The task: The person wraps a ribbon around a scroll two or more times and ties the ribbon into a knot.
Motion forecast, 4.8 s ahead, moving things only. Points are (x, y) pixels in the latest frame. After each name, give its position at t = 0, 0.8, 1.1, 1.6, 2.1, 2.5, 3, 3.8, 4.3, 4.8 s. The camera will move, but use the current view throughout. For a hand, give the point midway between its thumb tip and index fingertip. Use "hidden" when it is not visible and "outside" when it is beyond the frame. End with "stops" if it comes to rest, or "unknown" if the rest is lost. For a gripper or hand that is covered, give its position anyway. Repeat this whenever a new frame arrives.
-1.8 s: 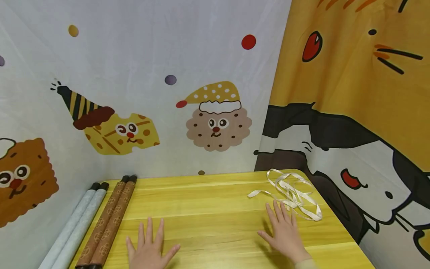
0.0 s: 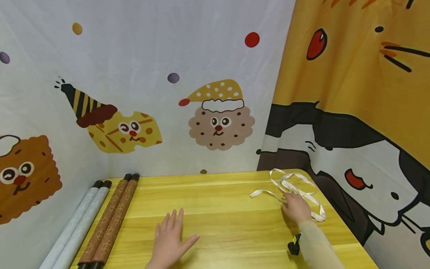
white satin ribbon: (284, 200) (278, 196) (273, 192) (266, 188) (288, 195) (285, 197) (283, 199) (244, 203) (240, 205) (242, 207)
left hand: (190, 223) (202, 217) (206, 214) (213, 211) (216, 208) (224, 210) (231, 215) (215, 206) (208, 200) (198, 197)
right hand: (285, 202) (281, 199) (275, 194) (264, 190) (252, 194) (247, 198) (243, 202) (248, 205) (244, 209) (247, 211)

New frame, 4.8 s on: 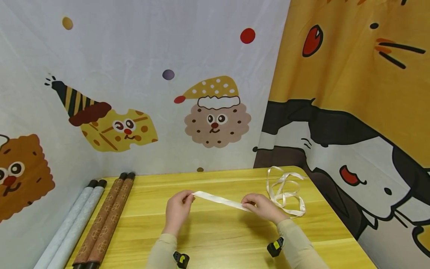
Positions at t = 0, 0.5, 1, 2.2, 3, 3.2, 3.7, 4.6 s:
white satin ribbon: (239, 205) (241, 216) (242, 206) (238, 203) (235, 206) stops
left hand: (195, 196) (189, 196) (184, 195) (159, 197) (156, 207) (154, 209) (153, 212) (127, 203)
right hand: (243, 208) (246, 205) (254, 204) (266, 207) stops

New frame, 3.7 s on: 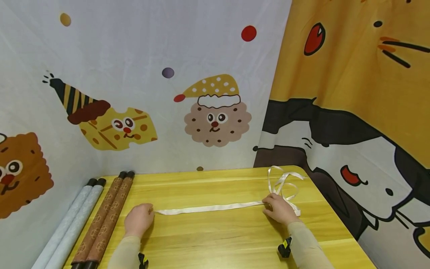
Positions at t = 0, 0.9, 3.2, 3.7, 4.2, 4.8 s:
brown patterned scroll: (105, 217) (105, 217) hidden (127, 209) (152, 207) (182, 209)
left hand: (153, 211) (126, 202) unknown

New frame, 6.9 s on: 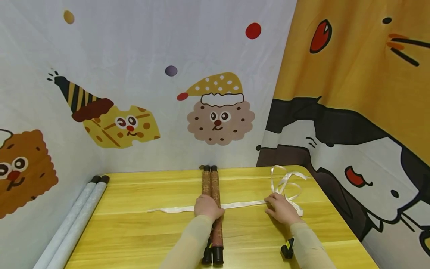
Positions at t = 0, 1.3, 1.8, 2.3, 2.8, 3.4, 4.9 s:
left hand: (214, 205) (166, 204) (156, 211) (154, 210) (151, 206) (152, 205) (120, 201)

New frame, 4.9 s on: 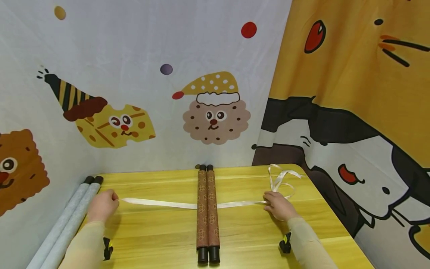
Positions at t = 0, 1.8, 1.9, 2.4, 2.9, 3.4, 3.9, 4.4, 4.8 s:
left hand: (114, 202) (130, 203) (139, 204) (155, 214) (150, 213) (139, 210) (130, 209) stops

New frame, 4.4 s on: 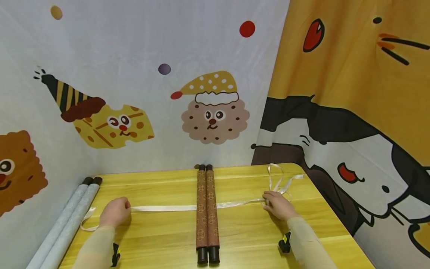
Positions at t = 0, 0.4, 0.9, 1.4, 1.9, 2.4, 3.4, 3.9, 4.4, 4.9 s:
left hand: (128, 211) (129, 211) (129, 212) (129, 212) (128, 212) (129, 209) (130, 191) (125, 202) (135, 202) (147, 212)
right hand: (265, 203) (260, 196) (252, 199) (247, 204) (250, 200) (250, 196) (294, 173) (288, 193) (276, 194) (261, 207)

